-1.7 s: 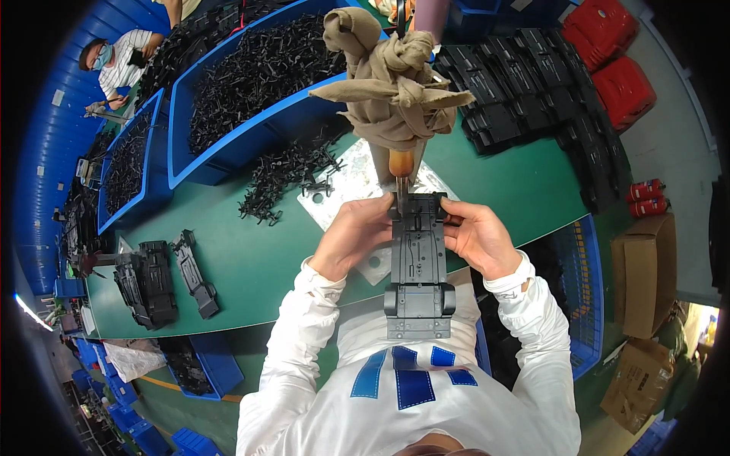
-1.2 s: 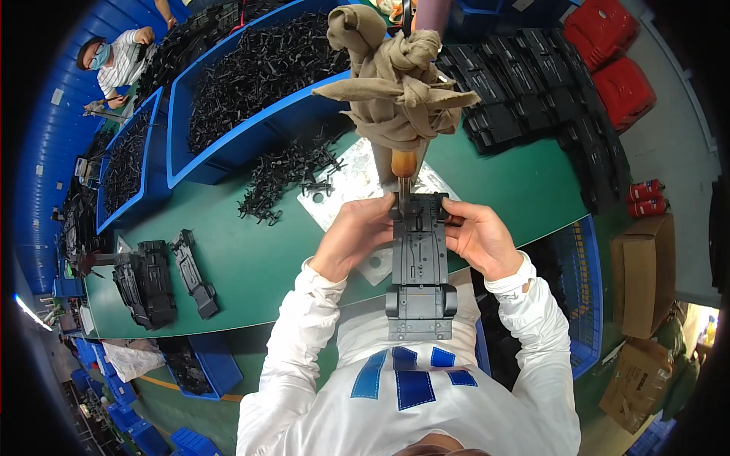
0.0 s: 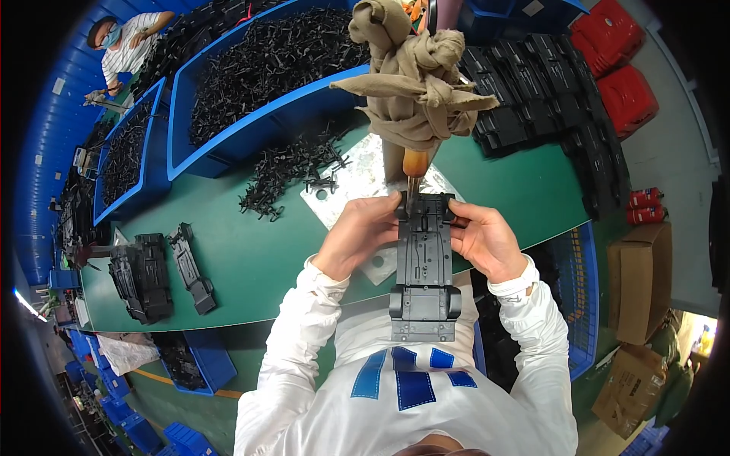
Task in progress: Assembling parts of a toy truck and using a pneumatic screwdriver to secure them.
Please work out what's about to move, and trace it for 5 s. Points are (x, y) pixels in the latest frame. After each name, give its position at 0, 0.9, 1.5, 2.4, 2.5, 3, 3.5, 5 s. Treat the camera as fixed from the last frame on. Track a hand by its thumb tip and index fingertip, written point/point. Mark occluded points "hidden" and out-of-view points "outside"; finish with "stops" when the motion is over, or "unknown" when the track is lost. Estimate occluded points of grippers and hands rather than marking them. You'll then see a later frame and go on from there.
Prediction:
black plastic toy truck chassis: (425, 266) (426, 266) (426, 266) (418, 307) (417, 316) (417, 342) (407, 346) (112, 279)
left hand: (394, 190)/(408, 206) (394, 190)/(408, 205) (395, 190)/(409, 206) (391, 241)/(405, 250) (387, 258)/(399, 261) (383, 374)/(386, 322) (372, 399)/(382, 361) (121, 289)/(106, 284)
right hand: (456, 201)/(437, 203) (457, 199)/(439, 202) (457, 200)/(440, 203) (451, 248)/(431, 250) (451, 265)/(430, 261) (444, 367)/(432, 336) (451, 356)/(427, 367) (368, 312)/(352, 289)

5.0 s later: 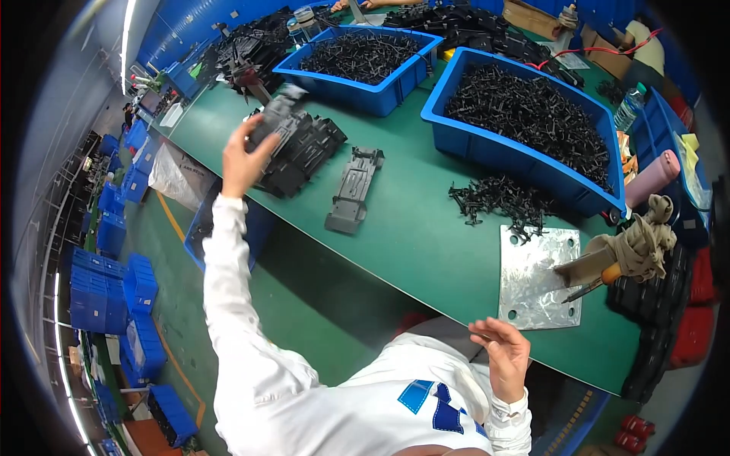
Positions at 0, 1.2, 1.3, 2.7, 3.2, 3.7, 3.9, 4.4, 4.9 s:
black plastic toy truck chassis: (274, 121) (270, 136) stops
black plastic toy truck chassis: (355, 189) (441, 253) (466, 287) (513, 378) (518, 368) (513, 354) (515, 348) (520, 341) (519, 342)
left hand: (275, 136)/(261, 117) (432, 274)/(421, 231) (459, 324)/(456, 271) (516, 342)/(525, 338) (524, 333)/(531, 328) (529, 298)/(528, 308) (532, 288)/(529, 300) (535, 281)/(531, 292) (533, 280)/(527, 290)
right hand: (491, 343)/(490, 318) (482, 333)/(491, 297) (489, 327)/(501, 288) (545, 368)/(538, 346) (554, 361)/(547, 339) (557, 329)/(543, 319) (558, 320)/(545, 311) stops

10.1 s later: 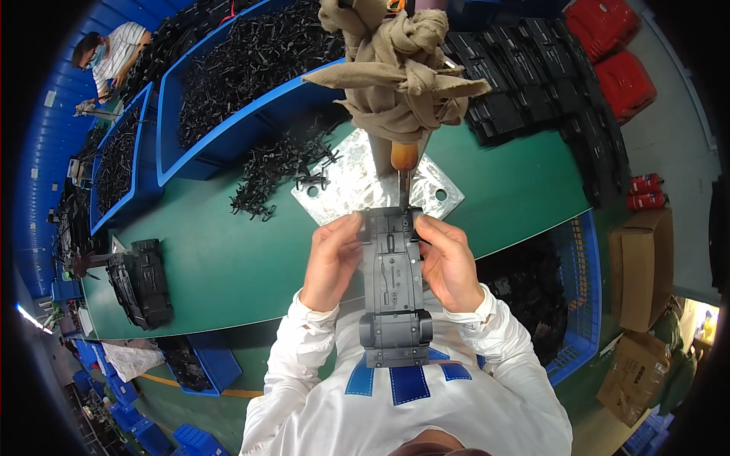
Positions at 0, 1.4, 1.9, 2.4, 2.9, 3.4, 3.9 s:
black plastic toy truck chassis: (392, 284) (420, 284) stops
left hand: (353, 214)/(357, 228) (382, 219)/(403, 224) stops

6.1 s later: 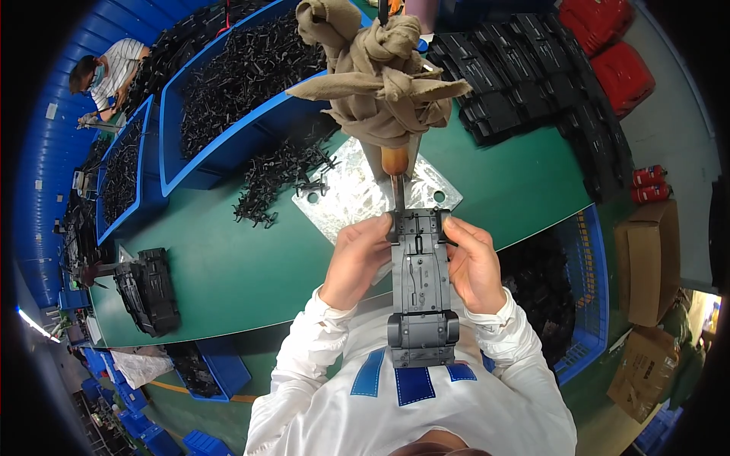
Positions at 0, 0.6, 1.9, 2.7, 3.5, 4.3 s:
black plastic toy truck chassis: (421, 285) (417, 287) (399, 273) (396, 264) stops
left hand: (382, 219)/(405, 224) (381, 224)/(398, 230) (366, 206)/(373, 224) (361, 195)/(360, 216) (356, 192)/(354, 212) (355, 191)/(347, 215)
right hand: (447, 219)/(431, 224) (444, 224)/(421, 226) (429, 213)/(412, 216) (422, 202)/(410, 197) unknown

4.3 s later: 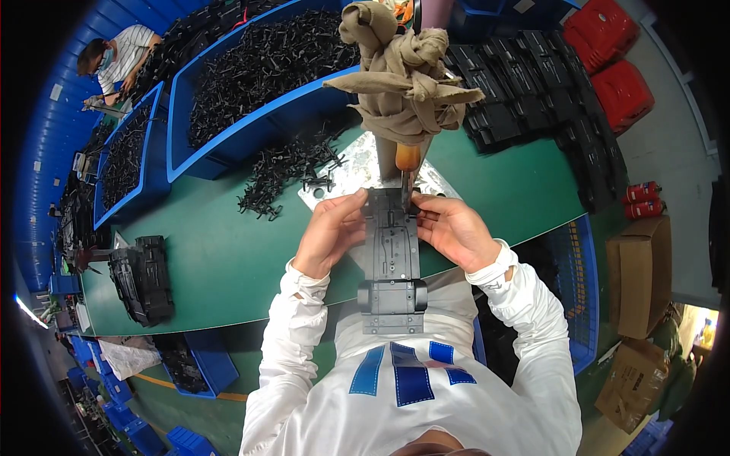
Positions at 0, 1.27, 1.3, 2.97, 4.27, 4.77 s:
black plastic toy truck chassis: (391, 260) (391, 261) (391, 261) (391, 261) (415, 261) (420, 259)
left hand: (361, 189)/(352, 212) (360, 189)/(355, 209) (360, 189)/(355, 209) (361, 189)/(353, 211) (384, 195)/(395, 206) (389, 193)/(396, 203)
right hand: (423, 199)/(410, 194) (422, 198)/(408, 194) (422, 198)/(408, 194) (422, 199)/(409, 195) (439, 198)/(427, 197) (447, 195)/(434, 193)

